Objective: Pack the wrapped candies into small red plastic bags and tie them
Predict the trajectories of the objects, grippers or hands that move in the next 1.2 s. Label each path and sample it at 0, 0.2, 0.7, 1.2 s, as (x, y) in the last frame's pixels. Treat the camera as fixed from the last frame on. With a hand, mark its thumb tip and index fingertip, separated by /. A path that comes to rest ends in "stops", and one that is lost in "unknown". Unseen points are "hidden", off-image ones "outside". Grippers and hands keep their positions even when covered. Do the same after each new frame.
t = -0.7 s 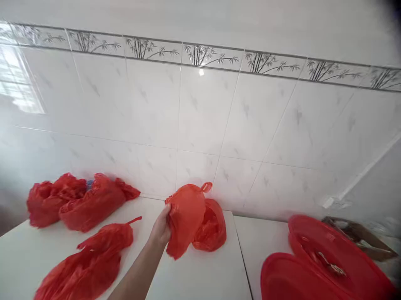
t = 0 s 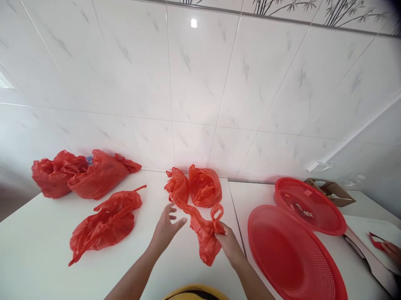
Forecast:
small red plastic bag: (206, 236) (207, 245) (218, 243) (204, 235)
left hand: (185, 218)/(176, 205) (184, 202)/(180, 203) (196, 204)/(191, 207) (194, 205)/(193, 212)
right hand: (214, 234)/(211, 232) (216, 242)/(214, 243) (223, 245)/(222, 247) (234, 233)/(236, 222)

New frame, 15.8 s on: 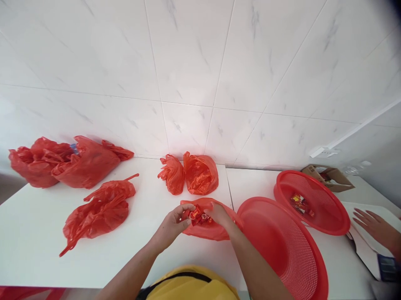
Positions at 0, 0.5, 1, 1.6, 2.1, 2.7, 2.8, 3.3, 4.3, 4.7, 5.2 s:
small red plastic bag: (208, 221) (207, 221) (199, 228) (192, 239) (192, 247) (194, 243) (194, 244) (194, 241) (190, 234) (191, 238) (189, 230)
handful of wrapped candies: (200, 217) (199, 218) (191, 226) hidden hidden hidden hidden hidden hidden hidden hidden
left hand: (193, 219)/(195, 209) (185, 213)/(186, 201) (176, 211)/(181, 197) (182, 225)/(191, 211) (188, 223)/(195, 213) (188, 220)/(189, 223) (188, 221)/(188, 224) (188, 226)/(188, 226) (189, 232)/(184, 232) (191, 228)/(186, 229) (171, 219)/(168, 227)
right hand: (205, 212)/(206, 212) (234, 223)/(238, 213) (235, 220)/(238, 224) (200, 217)/(196, 221) (190, 216)/(195, 231) (200, 219)/(192, 228) (198, 222)/(192, 224) (196, 219)/(190, 216) (198, 222)/(200, 227) (191, 233)/(188, 228) (198, 222)/(196, 224)

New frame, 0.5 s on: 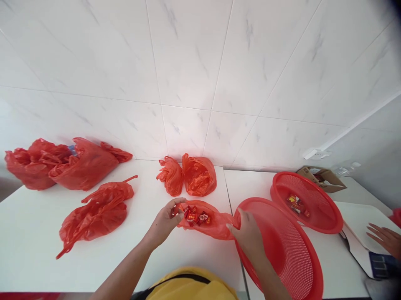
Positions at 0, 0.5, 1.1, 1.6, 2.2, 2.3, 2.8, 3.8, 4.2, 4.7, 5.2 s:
small red plastic bag: (206, 220) (197, 227) (191, 237) (191, 245) (192, 242) (192, 243) (193, 240) (189, 233) (190, 238) (188, 230) (189, 244)
handful of wrapped candies: (197, 217) (190, 224) hidden hidden hidden hidden hidden hidden hidden hidden hidden
left hand: (184, 212)/(185, 201) (175, 210)/(180, 197) (181, 223)/(190, 210) (187, 221)/(193, 212) (187, 219)/(187, 222) (187, 220)/(187, 223) (186, 225)/(186, 226) (187, 231)/(183, 232) (190, 228)/(185, 229) (170, 220)/(166, 228) (188, 219)/(186, 221)
right hand: (232, 223)/(235, 213) (233, 219)/(235, 223) (199, 215)/(195, 220) (189, 215)/(194, 230) (198, 218)/(191, 227) (196, 221)/(190, 223) (195, 219)/(189, 216) (197, 221)/(198, 226) (190, 233)/(187, 227) (196, 222)/(195, 224) (186, 231)/(187, 234)

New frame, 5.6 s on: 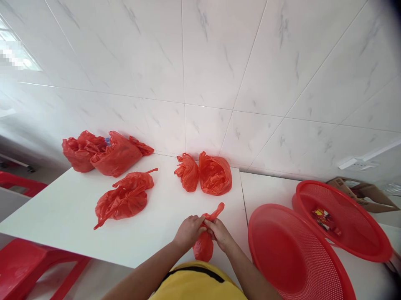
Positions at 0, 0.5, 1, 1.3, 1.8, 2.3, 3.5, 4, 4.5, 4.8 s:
small red plastic bag: (203, 242) (203, 239) (205, 241) (205, 241) (203, 239) (204, 238) (159, 209) (147, 200) stops
left hand: (204, 228)/(207, 224) (204, 226)/(209, 229) (203, 229)/(208, 230) (201, 232)/(201, 235) (199, 230)/(197, 233) (198, 231)/(199, 233) (152, 199)/(153, 201) (185, 197)/(190, 191) (211, 175)/(211, 178) (213, 180)/(207, 182)
right hand: (205, 220)/(206, 226) (209, 223)/(208, 224) (204, 227)/(208, 222) (206, 233)/(205, 225) (205, 228)/(203, 228) (205, 226)/(204, 225) (219, 229)/(220, 232) unknown

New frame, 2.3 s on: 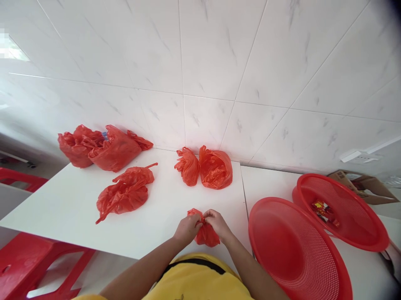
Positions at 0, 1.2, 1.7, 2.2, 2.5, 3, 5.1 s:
small red plastic bag: (205, 231) (159, 204) (147, 195) stops
small red plastic bag: hidden hidden hidden (212, 169) (208, 174) (204, 177) hidden
open red bag of spare bags: (216, 168) (216, 168) (216, 168) (216, 168) (219, 170) (215, 177) (217, 171)
left hand: (199, 224)/(200, 227) (152, 194)/(153, 196) (186, 192)/(190, 185) (211, 169)/(211, 172) (213, 175)/(207, 176) (190, 165)/(189, 167) unknown
right hand: (206, 219)/(205, 219) (220, 222)/(221, 225) unknown

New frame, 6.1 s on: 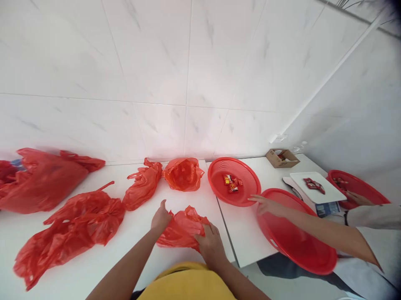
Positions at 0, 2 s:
small red plastic bag: (184, 229) (187, 213)
left hand: (173, 213)/(170, 203) (163, 218)/(167, 198)

